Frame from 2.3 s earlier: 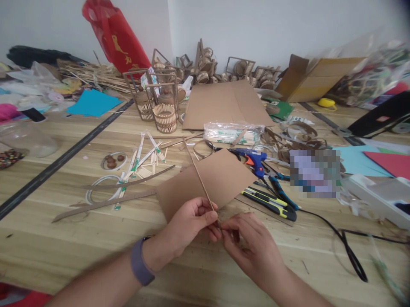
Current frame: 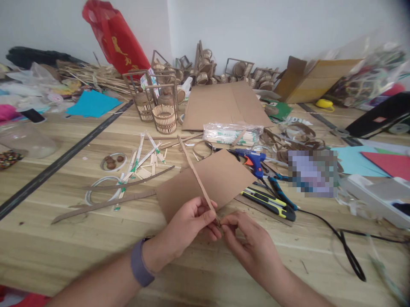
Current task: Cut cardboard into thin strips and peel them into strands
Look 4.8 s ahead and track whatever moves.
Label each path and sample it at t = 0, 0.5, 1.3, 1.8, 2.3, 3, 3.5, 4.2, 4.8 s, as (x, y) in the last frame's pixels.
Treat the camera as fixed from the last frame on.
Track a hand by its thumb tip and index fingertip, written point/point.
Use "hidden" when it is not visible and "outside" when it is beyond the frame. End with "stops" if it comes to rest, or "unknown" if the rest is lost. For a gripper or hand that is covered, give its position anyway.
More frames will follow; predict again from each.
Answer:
thin cardboard strip: (199, 182) (204, 182) (208, 186) (208, 186) (209, 190) (210, 192) stops
left hand: (222, 212)/(216, 209) (224, 212)/(218, 209) (223, 233)/(220, 241) (214, 234)/(214, 244) (214, 236)/(210, 243) (217, 240)/(213, 248) (224, 236)/(215, 246) (220, 239)/(211, 247) (224, 236)/(214, 247)
right hand: (226, 223)/(222, 230) (227, 225)/(225, 236) (227, 225)/(227, 237) (226, 227)/(225, 237) (222, 227)/(228, 237) (231, 223)/(230, 236) (228, 231)/(227, 234) (237, 228)/(235, 235) (235, 232)/(231, 235)

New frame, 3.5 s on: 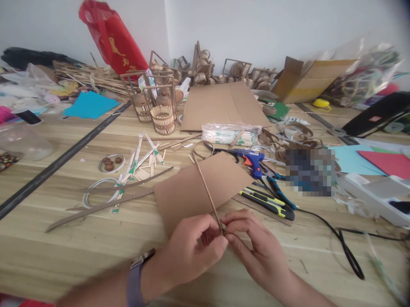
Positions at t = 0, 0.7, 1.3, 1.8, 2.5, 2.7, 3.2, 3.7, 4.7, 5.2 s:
thin cardboard strip: (208, 193) (210, 192) (210, 195) (221, 196) (224, 197) (222, 197) (225, 200) (226, 201) (227, 204) (224, 210)
left hand: (223, 237)/(215, 247) (219, 240)/(211, 249) (223, 237)/(213, 248) (227, 237)/(215, 246) (230, 233)/(221, 249) (226, 230)/(224, 246) (224, 236)/(217, 254) (224, 231)/(224, 247) (223, 235)/(225, 250) (238, 248)/(225, 252)
right hand: (228, 232)/(226, 235) (236, 229)/(235, 236) (234, 232)/(230, 236) (240, 228)/(239, 235) (236, 230)/(230, 231) (227, 232)/(228, 234) (237, 227)/(234, 230) (227, 233)/(224, 234) (228, 233)/(225, 238) (235, 235)/(233, 243)

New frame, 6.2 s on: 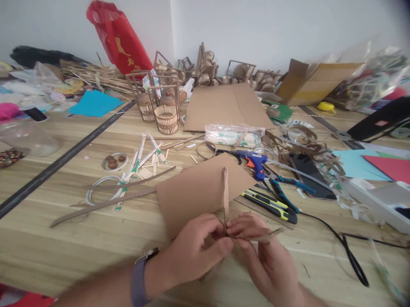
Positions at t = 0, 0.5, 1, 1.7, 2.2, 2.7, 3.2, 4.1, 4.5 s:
thin cardboard strip: (226, 217) (226, 219) (228, 224) (222, 224) (227, 230) (222, 229) (225, 233) (224, 237) (221, 234)
curled brown paper strand: (258, 238) (253, 236) (262, 219) (257, 237) (260, 213) (257, 225) (263, 216) (268, 218) (271, 228)
left hand: (234, 242)/(225, 247) (231, 236)/(226, 248) (229, 241)/(219, 254) (228, 236)/(221, 245) (229, 242)/(217, 255) (229, 233)/(219, 245) (226, 243)/(216, 252) (223, 247)/(215, 251) (225, 236)/(216, 242)
right hand: (239, 237)/(236, 240) (232, 234)/(229, 239) (244, 227)/(239, 230) (231, 236)/(226, 237) (243, 223)/(238, 223) (228, 232)/(226, 233) (241, 227)/(235, 231) (237, 226)/(231, 230) (233, 234)/(229, 237)

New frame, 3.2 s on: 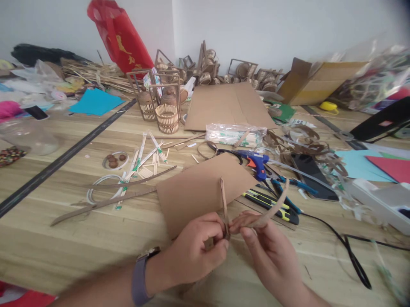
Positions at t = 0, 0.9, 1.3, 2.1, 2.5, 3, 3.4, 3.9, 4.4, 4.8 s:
thin cardboard strip: (227, 234) (226, 237) (222, 234) (226, 236) (211, 267) (207, 274) (200, 277) (198, 277) (192, 283) (205, 277)
curled brown paper strand: (265, 217) (271, 219) (273, 230) (268, 211) (271, 218) (279, 221) (272, 212) (271, 216) (280, 218) (288, 223)
left hand: (227, 243)/(217, 253) (225, 248)/(217, 251) (226, 237)/(218, 242) (224, 241)/(214, 247) (228, 235)/(216, 243) (225, 234)/(215, 246) (226, 241)/(214, 246) (222, 232)/(214, 241) (224, 237)/(214, 249) (232, 237)/(215, 245)
right hand: (243, 228)/(237, 232) (239, 227)/(232, 231) (234, 235)/(231, 238) (243, 223)/(235, 226) (235, 232)/(232, 233) (232, 232)/(227, 232) (237, 227)/(232, 226) (229, 231)/(226, 231) (235, 228)/(228, 229) (237, 233)/(232, 237)

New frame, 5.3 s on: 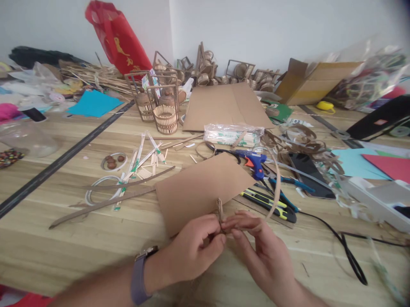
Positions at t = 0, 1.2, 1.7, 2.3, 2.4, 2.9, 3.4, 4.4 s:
thin cardboard strip: (194, 282) (194, 282) (200, 277) (197, 282) (196, 284) (206, 276) (204, 276) (195, 277)
curled brown paper strand: (274, 206) (269, 214) (283, 217) (278, 218) (279, 221) (288, 221) (281, 217) (297, 210)
left hand: (229, 236)/(217, 249) (224, 235)/(212, 249) (234, 238)/(216, 246) (223, 235)/(215, 246) (222, 235)/(215, 246) (227, 230)/(214, 240) (223, 229)/(214, 240) (221, 225)/(230, 223)
right hand: (234, 228)/(230, 232) (231, 229)/(227, 232) (235, 233)/(229, 234) (229, 234)/(227, 236) (231, 233)/(230, 237) (237, 233)/(233, 234) (230, 232)/(226, 236) (246, 221)/(231, 214)

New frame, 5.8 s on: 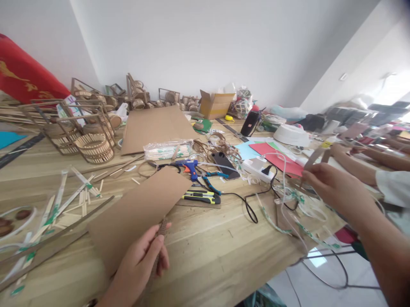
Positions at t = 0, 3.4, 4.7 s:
thin cardboard strip: (154, 269) hidden (124, 202)
left hand: (166, 232)/(170, 225) (169, 225)/(162, 242) (148, 216)/(155, 214)
right hand: (295, 169)/(308, 179) (166, 237)/(169, 226) (201, 199)/(198, 192)

